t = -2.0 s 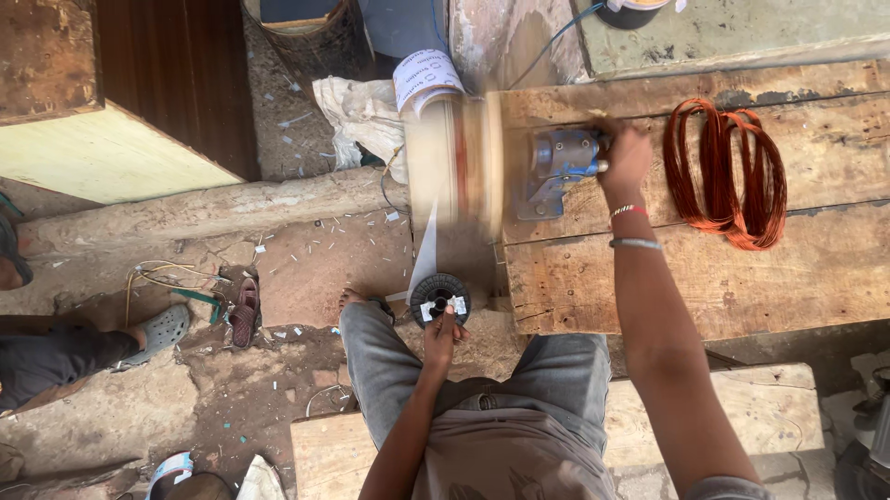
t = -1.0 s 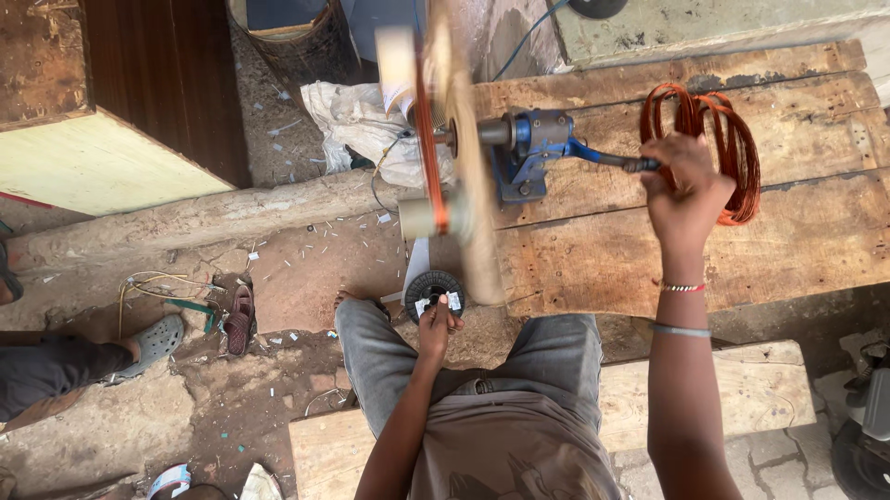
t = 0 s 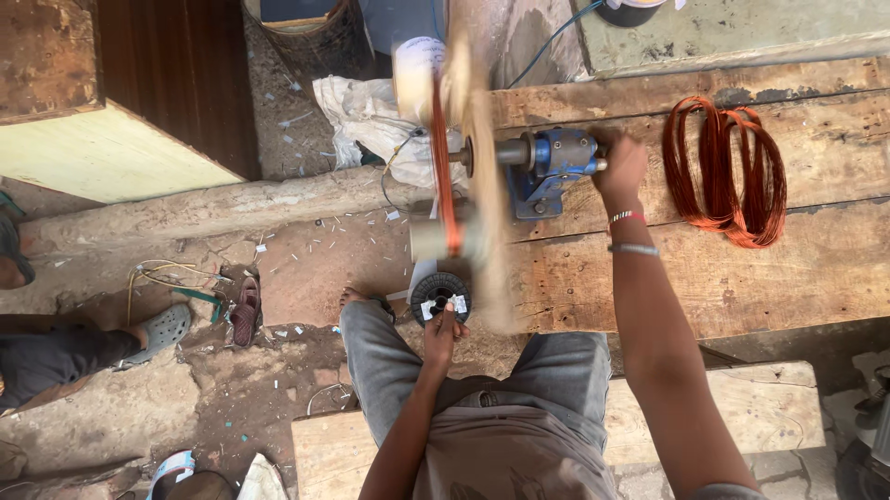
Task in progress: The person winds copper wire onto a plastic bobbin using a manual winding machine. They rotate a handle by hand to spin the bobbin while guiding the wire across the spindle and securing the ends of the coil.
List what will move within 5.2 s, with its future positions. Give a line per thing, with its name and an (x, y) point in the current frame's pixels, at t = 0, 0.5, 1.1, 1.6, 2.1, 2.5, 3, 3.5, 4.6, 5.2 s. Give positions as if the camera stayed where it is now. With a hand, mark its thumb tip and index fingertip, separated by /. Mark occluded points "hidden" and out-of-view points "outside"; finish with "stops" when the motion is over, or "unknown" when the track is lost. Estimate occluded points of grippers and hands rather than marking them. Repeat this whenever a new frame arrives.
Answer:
blue crank handle with black grip: (599, 156) (594, 218) (646, 155) (619, 84) (592, 175) (596, 220) (642, 184) (630, 88) (600, 221) (651, 155)
wooden winding frame with bobbins: (476, 167) (467, 157) (476, 177) (479, 153) (478, 178) (472, 176) (478, 170) (482, 150) (477, 147) (476, 178)
thin copper wire coil: (444, 167) (458, 152) (450, 170) (442, 152) (447, 168) (461, 173) (445, 157) (444, 146) (440, 138) (447, 164)
right hand: (599, 152)/(591, 131) (610, 228)/(605, 220) (677, 146)/(669, 133) (629, 84)/(624, 69) (597, 172)/(597, 159) (612, 233)/(606, 220) (676, 179)/(668, 168) (651, 91)/(646, 67) (621, 238)/(614, 222) (685, 147)/(674, 129)

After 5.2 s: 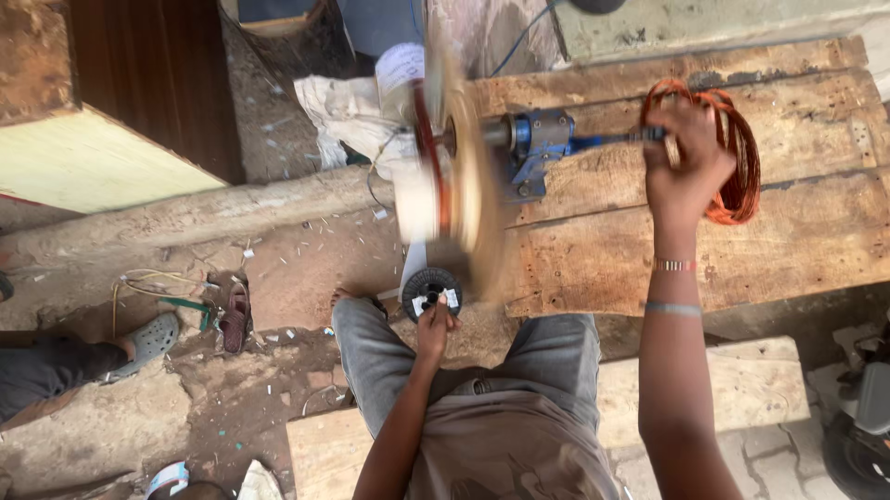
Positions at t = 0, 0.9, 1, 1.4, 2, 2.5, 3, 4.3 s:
blue crank handle with black grip: (629, 136) (579, 125) (581, 144) (577, 194) (624, 170) (615, 78) (579, 122) (629, 124)
wooden winding frame with bobbins: (463, 167) (464, 173) (465, 174) (468, 167) (465, 147) (475, 175) (465, 160) (466, 151)
thin copper wire coil: (434, 160) (432, 166) (434, 166) (437, 156) (430, 137) (444, 165) (433, 162) (433, 149)
right hand: (660, 128)/(649, 110) (577, 125)/(572, 105) (581, 143)/(575, 126) (585, 209)/(582, 196) (659, 164)/(648, 154) (635, 78)/(629, 52) (581, 126)/(574, 104) (647, 106)/(650, 95)

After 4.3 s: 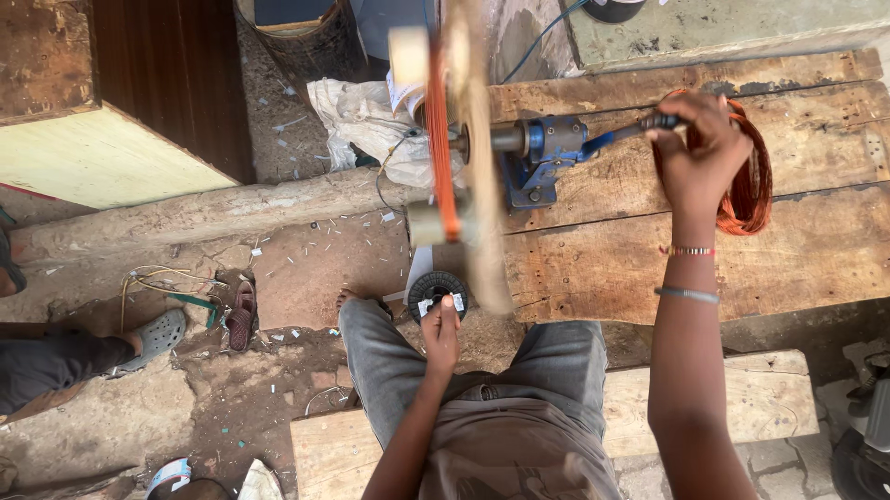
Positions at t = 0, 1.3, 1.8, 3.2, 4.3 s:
blue crank handle with black grip: (638, 128) (589, 209) (633, 155) (592, 209) (586, 98)
wooden winding frame with bobbins: (474, 153) (469, 134) (470, 139) (469, 141) (464, 156)
thin copper wire coil: (441, 150) (436, 127) (433, 132) (433, 134) (451, 147)
right hand: (657, 111)/(659, 99) (606, 221)/(600, 210) (661, 148)/(659, 131) (610, 219)/(603, 209) (600, 98)/(595, 82)

